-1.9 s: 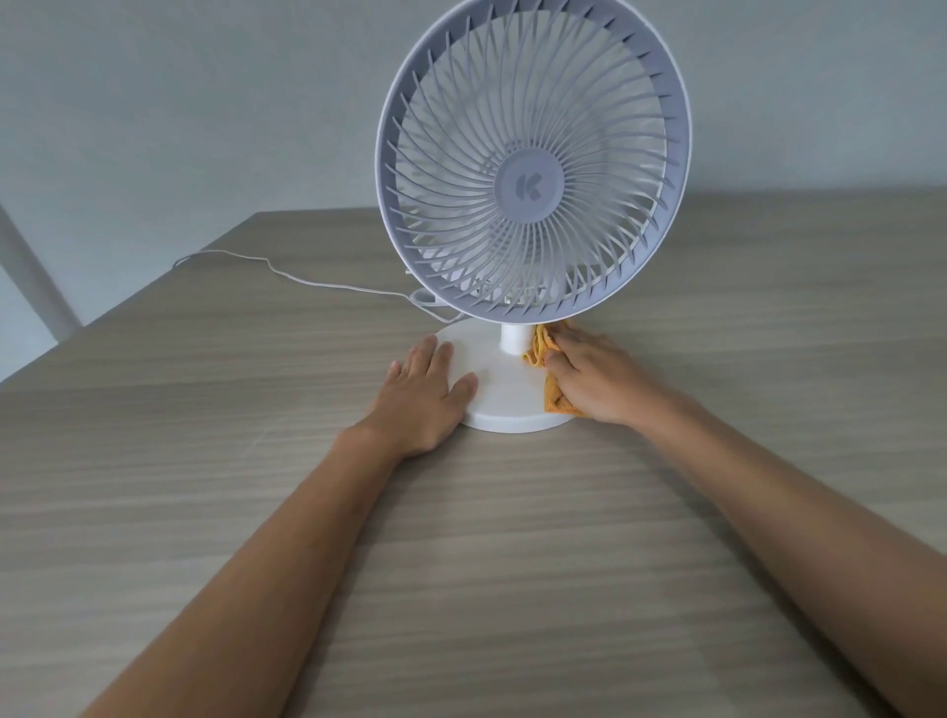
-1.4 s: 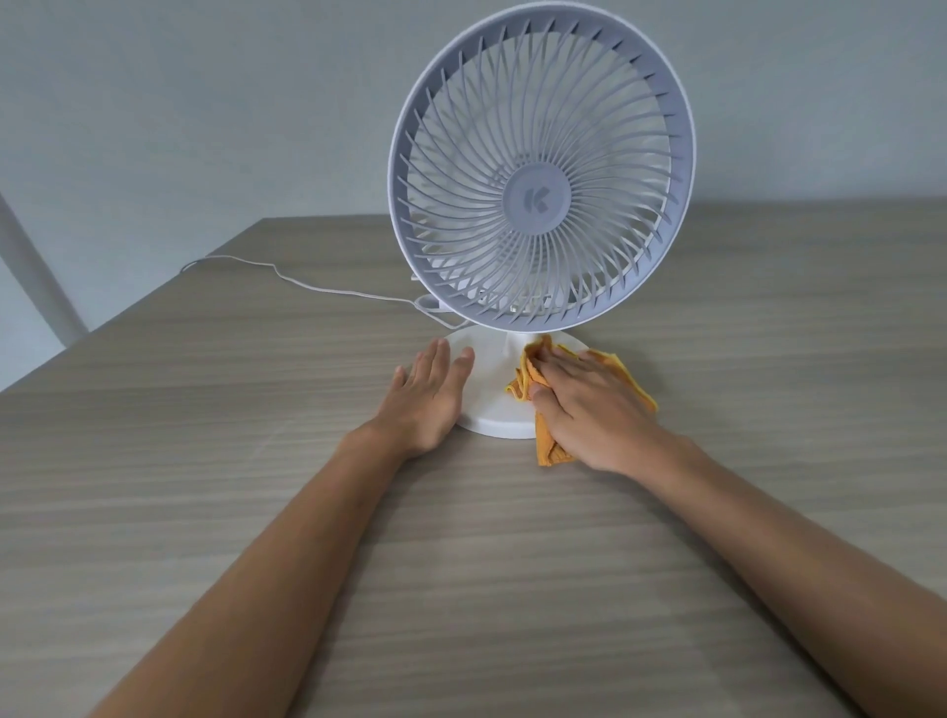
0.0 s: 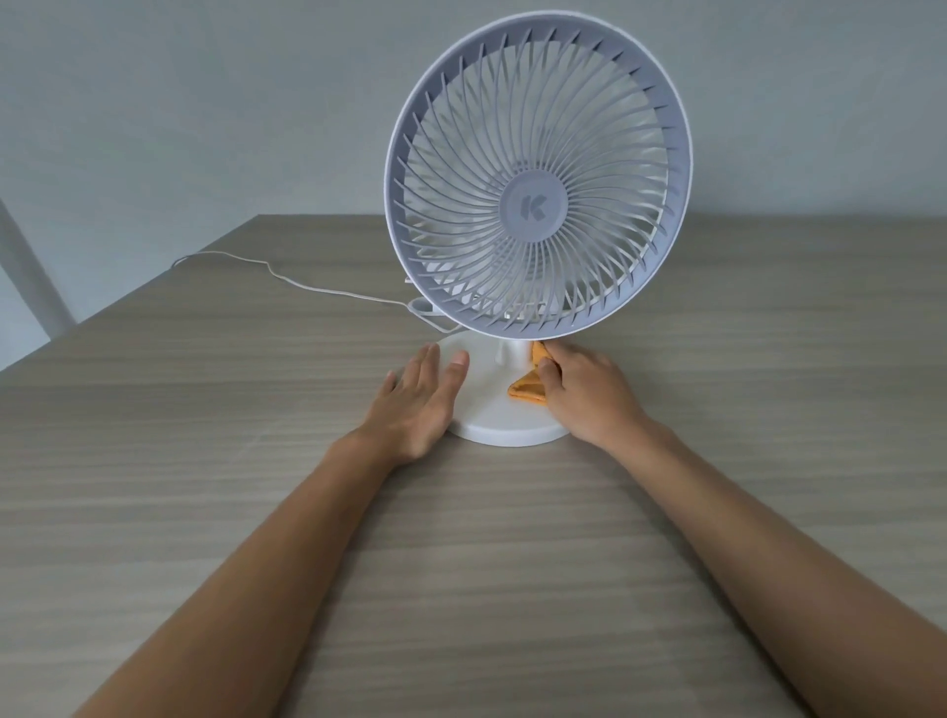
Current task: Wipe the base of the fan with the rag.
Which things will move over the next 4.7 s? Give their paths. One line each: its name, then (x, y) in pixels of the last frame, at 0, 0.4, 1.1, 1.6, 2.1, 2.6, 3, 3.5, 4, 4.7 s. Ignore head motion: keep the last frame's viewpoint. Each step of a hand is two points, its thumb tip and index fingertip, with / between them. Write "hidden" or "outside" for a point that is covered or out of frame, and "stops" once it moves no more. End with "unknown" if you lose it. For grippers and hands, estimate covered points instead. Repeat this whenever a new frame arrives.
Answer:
orange rag: (536, 379) (486, 450) (458, 388) (538, 419) (573, 422) (502, 365) (475, 390) (498, 404) (485, 377) (609, 433)
left hand: (458, 363)/(438, 343) (452, 351)/(445, 337) (396, 313)/(443, 334) (438, 333)/(439, 344) (577, 431)/(562, 383) (488, 355)/(488, 344) (463, 386)/(455, 355) (508, 394)/(491, 355) (475, 359)/(476, 340) (604, 418)/(595, 374)
right hand: (550, 357)/(547, 362) (490, 438)/(471, 421) (468, 385)/(448, 379) (531, 378)/(539, 367) (581, 392)/(569, 376) (588, 394)/(576, 382) (553, 423)/(572, 373) (551, 422)/(569, 383) (558, 422)/(574, 389) (631, 319)/(592, 344)

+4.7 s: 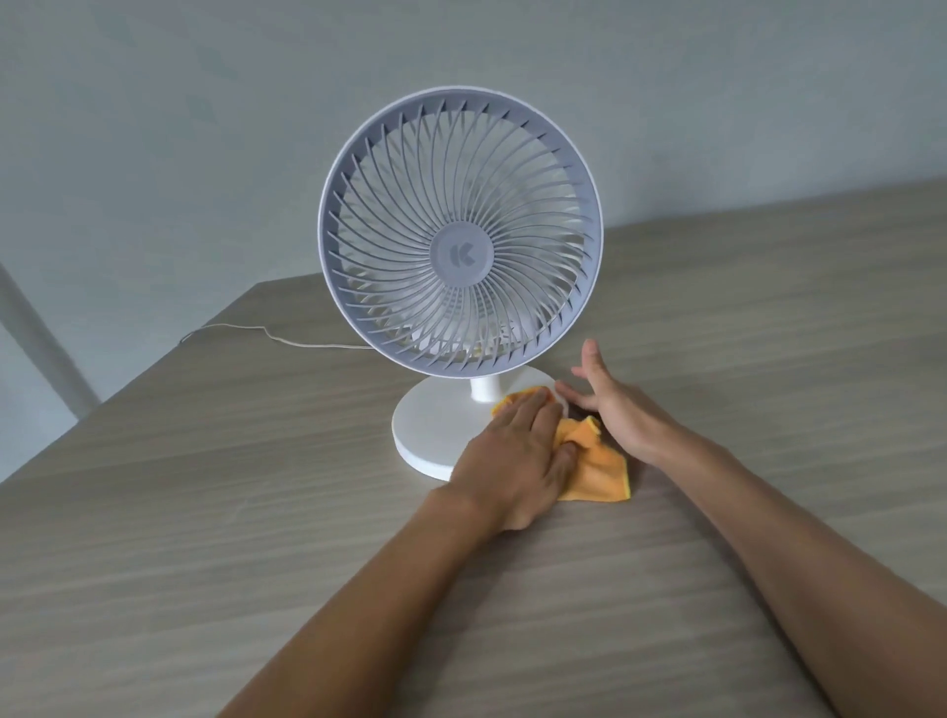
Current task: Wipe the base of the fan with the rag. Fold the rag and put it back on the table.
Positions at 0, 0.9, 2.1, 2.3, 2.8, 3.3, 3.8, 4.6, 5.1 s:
orange rag: (582, 453) (524, 497) (455, 552) (431, 591) (442, 500) (445, 496) (438, 472) (414, 445) (420, 477)
left hand: (572, 439)/(563, 396) (512, 483)/(494, 422) (459, 517)/(440, 500) (444, 533)/(409, 524) (379, 421)/(379, 443) (343, 403)/(350, 400) (357, 428)/(344, 408) (240, 378)/(232, 394) (245, 419)/(223, 442)
right hand: (585, 340)/(561, 367) (564, 354)/(569, 359) (476, 536)/(496, 503) (471, 539)/(478, 526) (475, 456)/(488, 454) (522, 449)/(550, 465) (475, 445)/(492, 453) (534, 345)/(528, 333) (542, 372)/(553, 374)

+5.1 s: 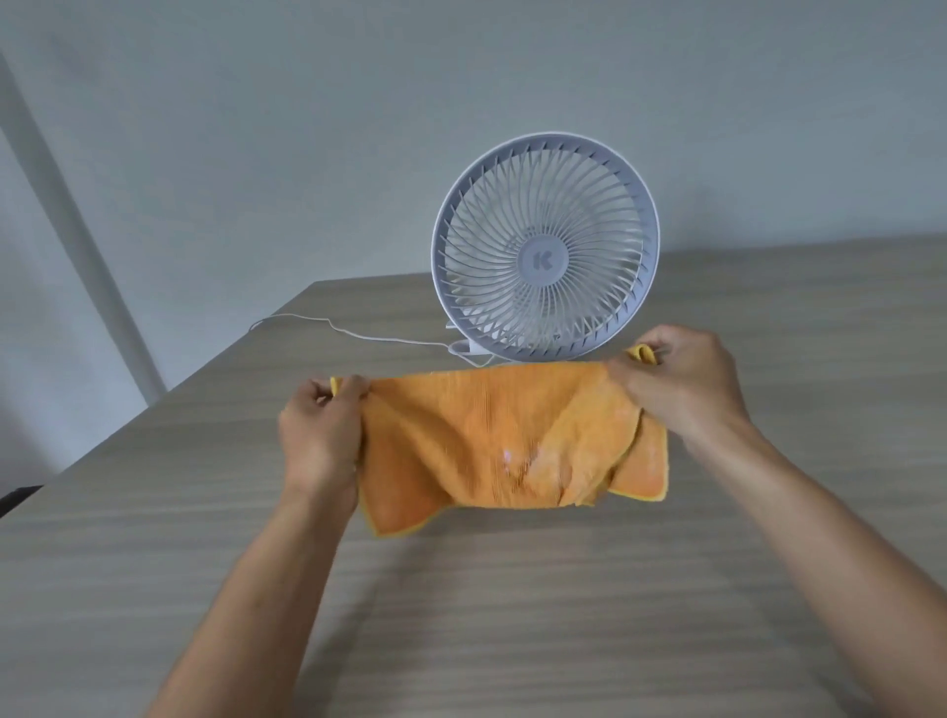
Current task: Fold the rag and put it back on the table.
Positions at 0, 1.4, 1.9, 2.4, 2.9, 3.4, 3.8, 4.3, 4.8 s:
orange rag: (503, 438) (525, 492) (526, 454) (467, 458) (375, 493) (333, 484) (356, 544) (343, 533) (346, 542)
left hand: (366, 380)/(353, 394) (487, 443)/(489, 411) (438, 418)/(429, 413) (369, 386)/(388, 364) (267, 423)/(287, 421) (238, 437)/(258, 433) (276, 481)/(292, 483) (279, 576)/(282, 553) (260, 590)/(270, 573)
right hand: (608, 363)/(617, 365) (527, 405)/(522, 395) (564, 372)/(559, 364) (528, 366)/(523, 359) (460, 391)/(453, 382) (431, 405)/(420, 397) (415, 460)/(414, 462) (365, 562)/(377, 547) (412, 549)/(421, 546)

